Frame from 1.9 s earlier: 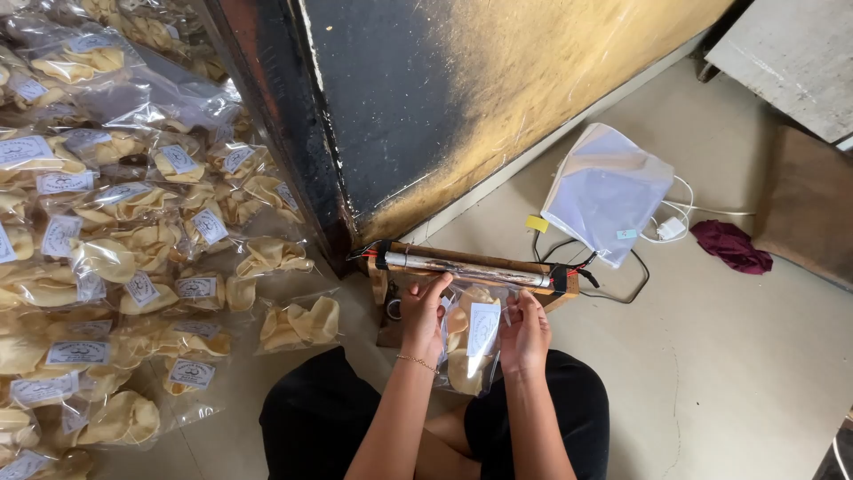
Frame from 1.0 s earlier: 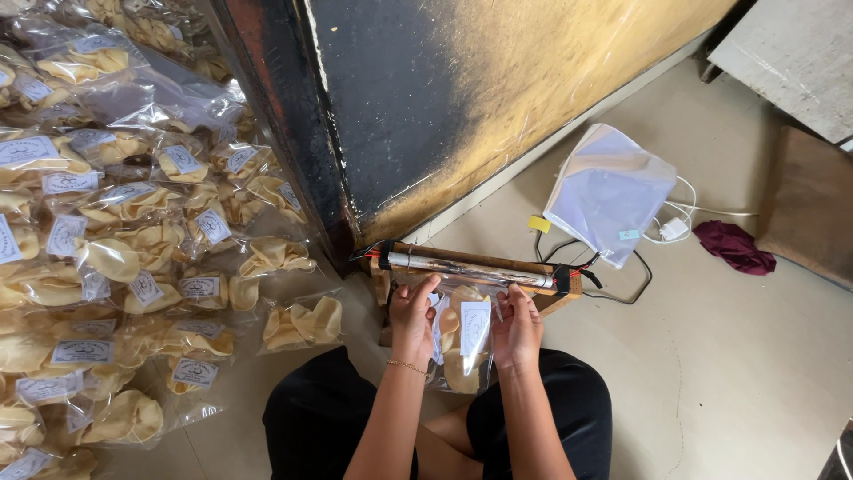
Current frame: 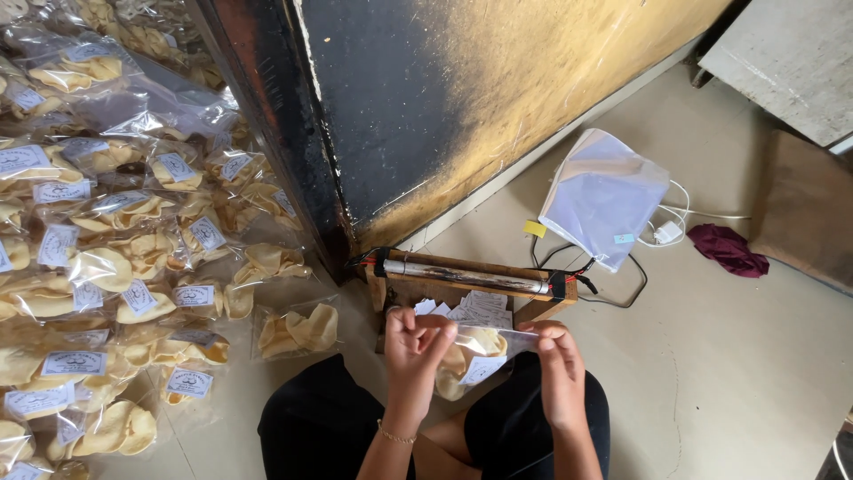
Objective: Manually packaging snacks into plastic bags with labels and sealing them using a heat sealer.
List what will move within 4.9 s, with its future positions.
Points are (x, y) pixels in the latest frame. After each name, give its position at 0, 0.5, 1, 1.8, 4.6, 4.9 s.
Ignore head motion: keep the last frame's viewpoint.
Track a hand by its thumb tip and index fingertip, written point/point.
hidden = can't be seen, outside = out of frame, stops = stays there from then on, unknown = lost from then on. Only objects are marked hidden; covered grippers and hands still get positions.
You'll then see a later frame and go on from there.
clear plastic bag of crackers: (471, 360) (480, 372) (476, 377) (478, 370) hidden hidden
left hand: (452, 331)/(420, 328) (469, 353)/(443, 354) (461, 367)/(433, 369) (484, 370)/(459, 324) (417, 377)/(416, 347) (507, 457)/(524, 399)
right hand: (545, 340)/(532, 340) (542, 332)/(545, 365) (533, 333)/(532, 360) (494, 365)/(497, 331) unknown

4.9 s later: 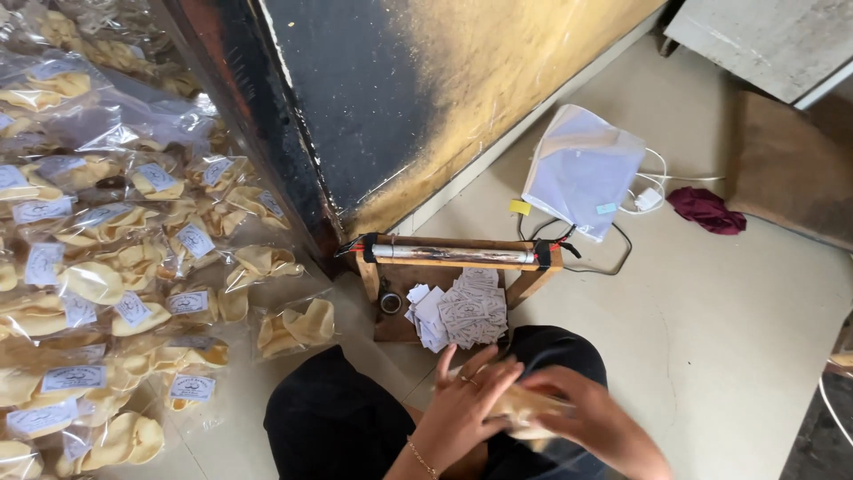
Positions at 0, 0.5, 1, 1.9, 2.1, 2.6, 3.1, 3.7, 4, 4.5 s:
clear plastic bag of crackers: (528, 411) (422, 373) (430, 375) (438, 380) (460, 387) (472, 391) (473, 401) (483, 452) (485, 454) (471, 385)
white printed paper label: hidden hidden hidden (473, 321) (494, 337) (500, 384) (496, 408) (506, 453) (503, 466) (478, 402)
left hand: (500, 423)/(512, 365) (437, 404)/(408, 363) (442, 407)/(412, 364) (446, 408)/(423, 357) (464, 419)/(449, 356) (478, 427)/(473, 356) (479, 438)/(476, 366) (490, 468)/(492, 421) (494, 477)/(489, 422) (479, 418)/(462, 350)
right hand: (544, 415)/(533, 381) (471, 319)/(483, 307) (467, 322)/(486, 308) (495, 310)/(487, 305) (515, 320)/(507, 311) (507, 370)/(502, 366) (505, 391)/(513, 385) (517, 429)/(510, 426) (514, 453)/(525, 447) (520, 384)/(514, 354)

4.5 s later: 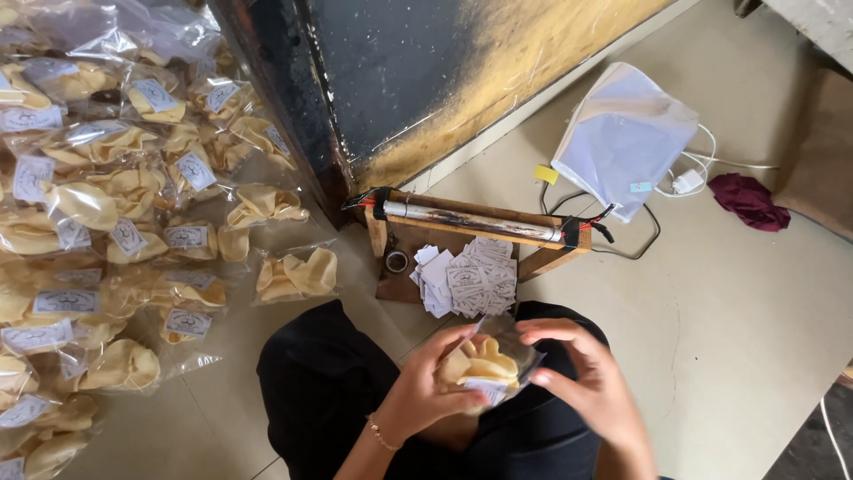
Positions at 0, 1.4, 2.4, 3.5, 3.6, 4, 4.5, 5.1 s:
clear plastic bag of crackers: (480, 371) (483, 284) stops
white printed paper label: (485, 389) hidden (494, 283) (491, 281) (492, 281) (495, 282) (492, 280) (488, 279)
left hand: (484, 405)/(474, 331) (449, 287)/(460, 283) (460, 234)/(423, 244) (461, 229)/(423, 240) (461, 230)/(423, 241) (464, 230)/(425, 241) (462, 228)/(423, 240) (456, 229)/(419, 242)
right hand: (533, 377)/(532, 344) (525, 287)/(525, 283) (541, 246)/(536, 252) (540, 249)/(537, 252) (540, 249)/(537, 252) (541, 250)/(539, 254) (540, 247)/(537, 249) (537, 244)/(534, 246)

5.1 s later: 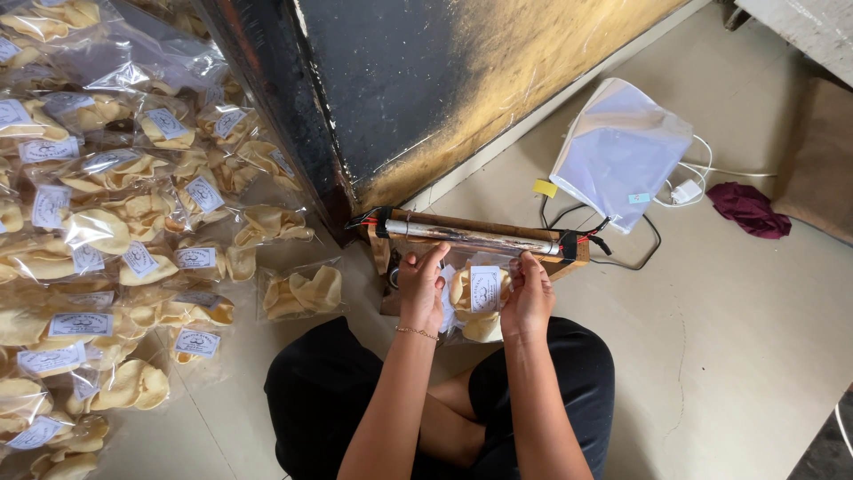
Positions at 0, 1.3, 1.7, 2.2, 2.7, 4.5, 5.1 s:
clear plastic bag of crackers: (477, 296) (486, 348) (488, 334) (479, 349) (478, 345) hidden hidden
white printed paper label: (484, 288) (485, 362) (492, 340) (479, 353) (476, 352) hidden hidden
left hand: (451, 241)/(416, 254) (474, 338)/(449, 333) (481, 333)/(455, 291) (476, 337)/(461, 318) (477, 330)/(468, 309) (457, 348)/(459, 332) (464, 360)/(470, 338)
right hand: (529, 253)/(527, 255) (537, 310)/(542, 336) (489, 337)/(508, 291) (531, 313)/(502, 294) (494, 325)/(483, 313) unknown

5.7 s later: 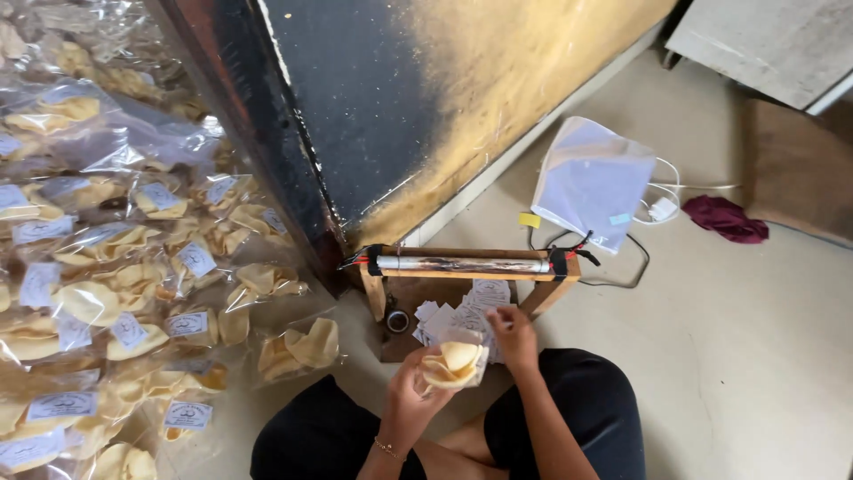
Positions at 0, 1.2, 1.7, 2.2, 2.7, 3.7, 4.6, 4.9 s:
clear plastic bag of crackers: (453, 364) (447, 364) (458, 409) (457, 409) (462, 394) (488, 357) (468, 343) (477, 353)
white printed paper label: hidden (480, 328) (488, 383) (479, 407) (482, 398) (488, 379) (478, 348) (482, 348)
left hand: (454, 393)/(441, 354) (454, 383)/(435, 341) (475, 411)/(469, 364) (476, 417)/(472, 368) (474, 409)/(465, 365) (465, 352)/(463, 344) (438, 339)/(442, 332) (441, 327)/(444, 312)
right hand: (498, 318)/(500, 315) (504, 327)/(499, 320) (499, 369)/(498, 367) (485, 396)/(495, 390) (485, 378)/(494, 384) (526, 351)/(526, 348) (510, 339)/(510, 330) (516, 324)/(517, 325)

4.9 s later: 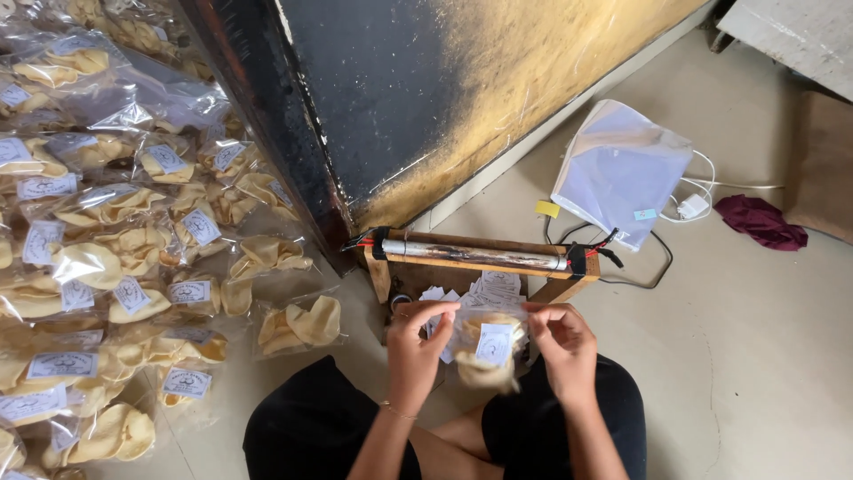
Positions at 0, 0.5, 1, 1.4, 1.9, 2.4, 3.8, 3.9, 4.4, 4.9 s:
clear plastic bag of crackers: (488, 349) (484, 334) (484, 331) (484, 331) (484, 331) (484, 331) (483, 330) (481, 330) (477, 331) (474, 332)
white printed paper label: (493, 344) (495, 312) (496, 309) (497, 308) (499, 309) (500, 310) (497, 308) (495, 307) (490, 308) (487, 308)
left hand: (452, 319)/(457, 304) (453, 272)/(420, 283) (457, 267)/(421, 279) (458, 264)/(420, 278) (461, 266)/(424, 279) (462, 265)/(424, 278) (459, 264)/(422, 279) (456, 265)/(419, 279) (451, 264)/(414, 281) (446, 268)/(410, 284)
right hand: (532, 322)/(532, 323) (539, 280)/(536, 286) (540, 276)/(539, 281) (541, 274)/(540, 280) (544, 277)/(541, 284) (546, 280)/(542, 285) (543, 279)/(539, 284) (540, 278)/(537, 283) (536, 275)/(533, 279) (532, 274)/(529, 279)

